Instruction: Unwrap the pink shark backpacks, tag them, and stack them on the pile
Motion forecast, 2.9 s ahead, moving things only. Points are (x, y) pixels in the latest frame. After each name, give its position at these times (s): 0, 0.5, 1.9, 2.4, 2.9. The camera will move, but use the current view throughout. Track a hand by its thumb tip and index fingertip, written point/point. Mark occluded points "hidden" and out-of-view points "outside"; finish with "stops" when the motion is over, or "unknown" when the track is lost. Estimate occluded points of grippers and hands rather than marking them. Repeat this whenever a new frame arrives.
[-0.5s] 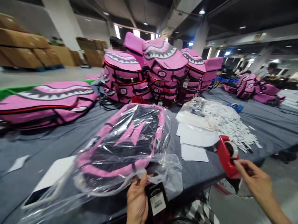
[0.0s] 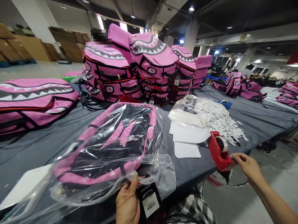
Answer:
pink backpack in clear plastic bag: (113, 142) (120, 141) (118, 140) (117, 139) (122, 139)
black hang tag with barcode: (150, 202) (149, 207) hidden hidden (151, 210)
right hand: (234, 155)/(233, 159) (187, 179)/(192, 190) (134, 177)/(131, 173) (132, 179)/(135, 184) (163, 190)/(162, 192)

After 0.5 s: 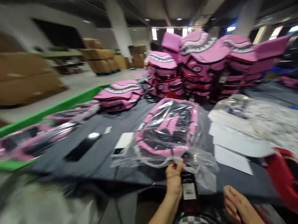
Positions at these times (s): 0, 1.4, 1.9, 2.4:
right hand: (227, 184)/(230, 199) (172, 160)/(171, 157) (172, 161)/(174, 166) (199, 182)/(197, 183)

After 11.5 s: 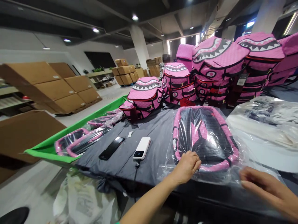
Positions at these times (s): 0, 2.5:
left hand: (201, 162)/(199, 169) (185, 161)/(184, 163)

